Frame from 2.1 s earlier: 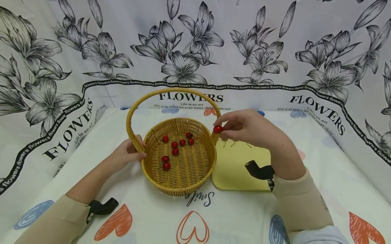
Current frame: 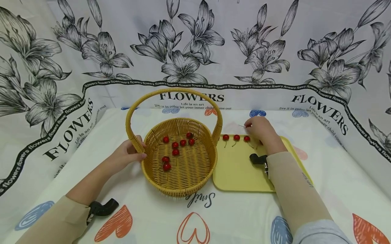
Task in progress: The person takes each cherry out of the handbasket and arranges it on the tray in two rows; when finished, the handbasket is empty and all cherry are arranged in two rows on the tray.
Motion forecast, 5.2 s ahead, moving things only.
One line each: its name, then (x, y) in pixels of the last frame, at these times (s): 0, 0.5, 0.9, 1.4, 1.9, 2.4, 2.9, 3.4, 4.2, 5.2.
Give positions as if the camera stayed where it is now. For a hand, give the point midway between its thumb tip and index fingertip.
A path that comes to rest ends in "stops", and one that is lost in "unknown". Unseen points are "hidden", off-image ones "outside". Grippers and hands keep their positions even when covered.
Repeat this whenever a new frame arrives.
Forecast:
red cherry: (249, 125) (261, 116) (270, 124) (266, 142) (268, 139) (268, 138) hidden hidden (268, 138) (268, 138)
right hand: (242, 127) (254, 118) (264, 126) (262, 143) (264, 140) (263, 138) (257, 140) (254, 140) (253, 128) (177, 166)

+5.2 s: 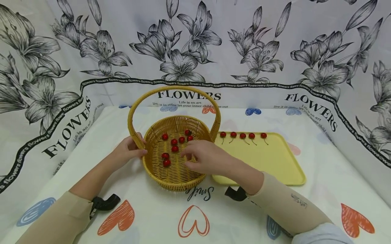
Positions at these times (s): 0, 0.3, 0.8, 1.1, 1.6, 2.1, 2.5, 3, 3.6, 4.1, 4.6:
red cherry: (166, 163) (166, 163) (170, 163) (182, 154) (227, 134) (262, 119) (273, 131) (275, 135) stops
right hand: (178, 162) (163, 166) (165, 168) (176, 157) (224, 136) (259, 120) (268, 130) (271, 135) (261, 122) (237, 127) (202, 153)

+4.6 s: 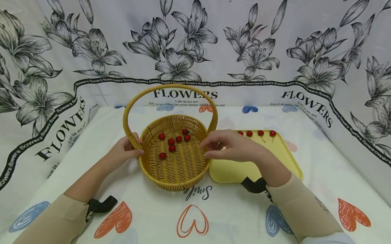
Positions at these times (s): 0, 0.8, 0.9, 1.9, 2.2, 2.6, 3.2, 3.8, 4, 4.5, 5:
red cherry: (162, 156) (161, 156) (161, 156) (196, 146) (217, 136) (218, 141) (214, 143) stops
right hand: (199, 153) (156, 160) (155, 161) (188, 147) (213, 137) (215, 142) (210, 144) (214, 137) (216, 134) (198, 146) (174, 155)

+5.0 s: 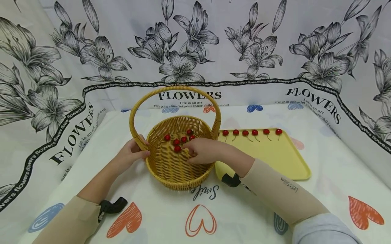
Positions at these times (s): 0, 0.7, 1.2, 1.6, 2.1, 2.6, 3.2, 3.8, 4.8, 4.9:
red cherry: (177, 149) (178, 150) (185, 144) (208, 142) (228, 135) (228, 142) stops
right hand: (180, 155) (172, 154) (180, 146) (203, 145) (224, 137) (225, 143) (225, 136) (209, 145) (186, 143) (187, 143)

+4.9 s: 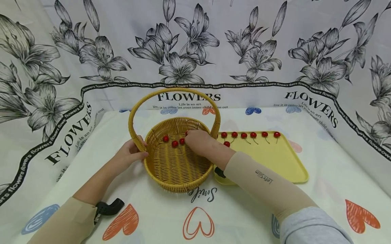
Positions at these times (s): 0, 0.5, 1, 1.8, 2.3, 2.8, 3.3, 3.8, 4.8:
red cherry: hidden (188, 145) (222, 136) (237, 141) stops
right hand: (186, 145) (183, 149) (218, 139) (233, 143) (233, 143) (225, 133) (187, 149) (178, 142) (177, 146)

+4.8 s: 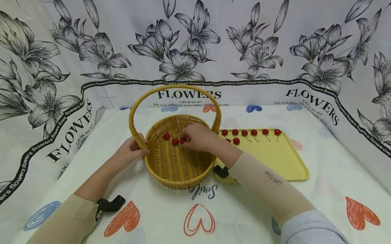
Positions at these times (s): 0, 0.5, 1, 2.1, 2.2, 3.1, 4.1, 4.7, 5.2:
red cherry: (183, 141) (218, 139) (246, 133) (246, 140) stops
red cherry: (175, 142) (175, 142) (175, 142) (175, 142) (175, 142) (175, 142) hidden (172, 136) (199, 137)
right hand: (178, 143) (214, 141) (243, 135) (242, 134) (240, 132) (194, 142) (168, 140) (169, 142) (194, 139)

